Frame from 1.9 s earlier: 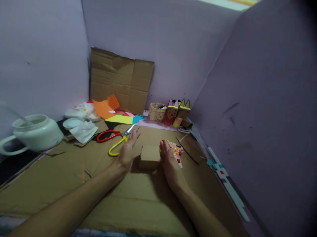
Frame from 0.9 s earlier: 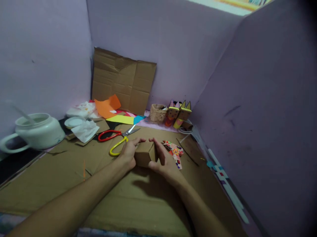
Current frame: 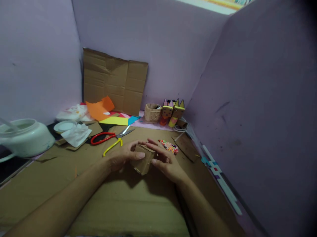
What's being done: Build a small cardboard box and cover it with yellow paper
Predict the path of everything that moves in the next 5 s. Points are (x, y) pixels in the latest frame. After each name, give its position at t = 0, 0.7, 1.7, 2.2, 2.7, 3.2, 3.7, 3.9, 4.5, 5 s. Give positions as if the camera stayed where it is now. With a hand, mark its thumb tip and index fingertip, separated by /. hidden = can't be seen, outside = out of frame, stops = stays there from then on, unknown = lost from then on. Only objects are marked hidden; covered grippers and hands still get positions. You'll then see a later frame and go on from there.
small cardboard box: (144, 159) (149, 161) (139, 147) (137, 144) (139, 146) (140, 150) stops
floral hot glue gun: (170, 147) (170, 147) (168, 148) (163, 142) (157, 148) stops
left hand: (147, 154)/(151, 144) (149, 153)/(147, 145) (139, 141)/(137, 144) (136, 139)/(134, 143) unknown
right hand: (150, 162)/(146, 145) (150, 156)/(153, 143) (165, 155)/(172, 161) (158, 152)/(158, 147) (156, 159)/(151, 153) (155, 160)/(150, 150) unknown

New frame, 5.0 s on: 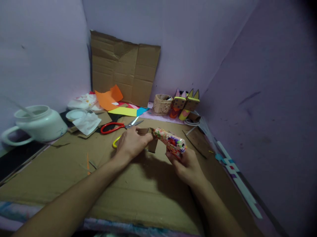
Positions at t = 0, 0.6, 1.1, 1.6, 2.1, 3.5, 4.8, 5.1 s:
small cardboard box: (150, 140) (149, 138) (149, 138) (152, 140) (157, 147) (157, 150) (159, 149) (156, 146)
floral hot glue gun: (171, 142) (174, 142) (175, 142) (183, 136) (182, 142) stops
left hand: (150, 135)/(143, 131) (149, 134)/(142, 130) (148, 134)/(141, 130) (152, 137)/(148, 131) (155, 159)/(155, 133) (161, 145)/(160, 145) (159, 155)/(153, 130) (153, 158)/(157, 134)
right hand: (167, 152)/(167, 155) (169, 152)/(173, 159) (169, 153)/(172, 157) (176, 144)/(175, 139) (181, 147)/(186, 152) (157, 161)/(159, 143) (156, 156)/(161, 143) (161, 157)/(164, 143)

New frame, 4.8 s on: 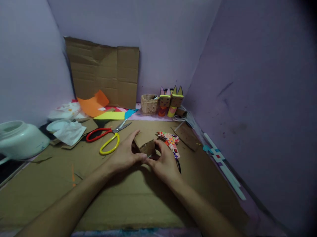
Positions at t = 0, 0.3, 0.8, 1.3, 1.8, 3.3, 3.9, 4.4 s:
small cardboard box: (146, 150) (143, 147) (145, 146) (145, 147) (145, 147) (146, 141) (145, 148) (145, 149)
left hand: (146, 155)/(139, 131) (139, 160)/(143, 135) (143, 161)/(146, 136) (142, 160)/(147, 140) (141, 159)/(147, 140) (142, 148)/(143, 131) (123, 137)/(123, 129) (131, 144)/(133, 136)
right hand: (143, 157)/(147, 143) (147, 157)/(151, 143) (144, 158)/(148, 135) (144, 159)/(147, 137) (144, 159)/(148, 137) (149, 153)/(157, 130) (144, 156)/(142, 135) (145, 154)/(145, 137)

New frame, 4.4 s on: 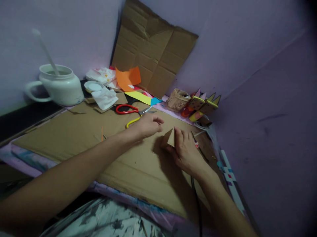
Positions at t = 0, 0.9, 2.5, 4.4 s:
small cardboard box: (169, 140) (169, 139) (185, 138) (165, 139)
left hand: (161, 130)/(164, 124) (161, 130)/(163, 124) (166, 130)/(166, 122) (166, 120)/(167, 120)
right hand: (168, 145)/(172, 129) (168, 145)/(172, 129) (198, 136)/(184, 123) (190, 130)/(177, 124)

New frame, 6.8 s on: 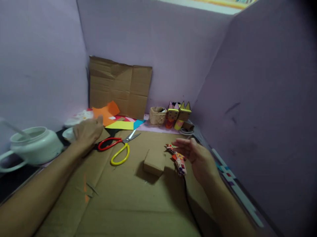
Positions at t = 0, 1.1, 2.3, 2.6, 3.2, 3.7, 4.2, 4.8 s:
small cardboard box: (154, 163) (153, 160) (139, 149) (156, 155) (154, 161) stops
crumpled white tissue: (74, 136) (87, 139) stops
left hand: (108, 119)/(105, 127) (149, 162)/(147, 143) (135, 146)/(138, 135) (150, 161)/(151, 143) (155, 171)/(152, 153) (153, 172)/(147, 147) (151, 169)/(152, 150) (151, 167)/(150, 147)
right hand: (190, 138)/(177, 141) (153, 184)/(156, 152) (162, 166)/(166, 147) (154, 171)/(160, 150) (154, 173)/(161, 147) (152, 178)/(166, 146) (154, 175)/(161, 145) (155, 170)/(162, 146)

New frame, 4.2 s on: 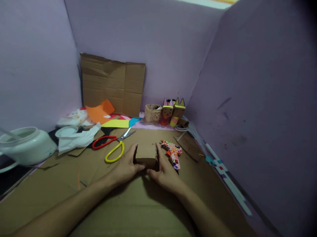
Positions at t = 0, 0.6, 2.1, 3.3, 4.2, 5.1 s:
left hand: (144, 165)/(144, 147) (144, 164)/(143, 144) (143, 149)/(139, 138) (135, 144)/(134, 138) (148, 150)/(143, 138) (147, 163)/(150, 144)
right hand: (146, 171)/(154, 142) (148, 166)/(154, 142) (158, 151)/(151, 142) (161, 146)/(158, 139) (153, 150)/(155, 144) (145, 156)/(149, 143)

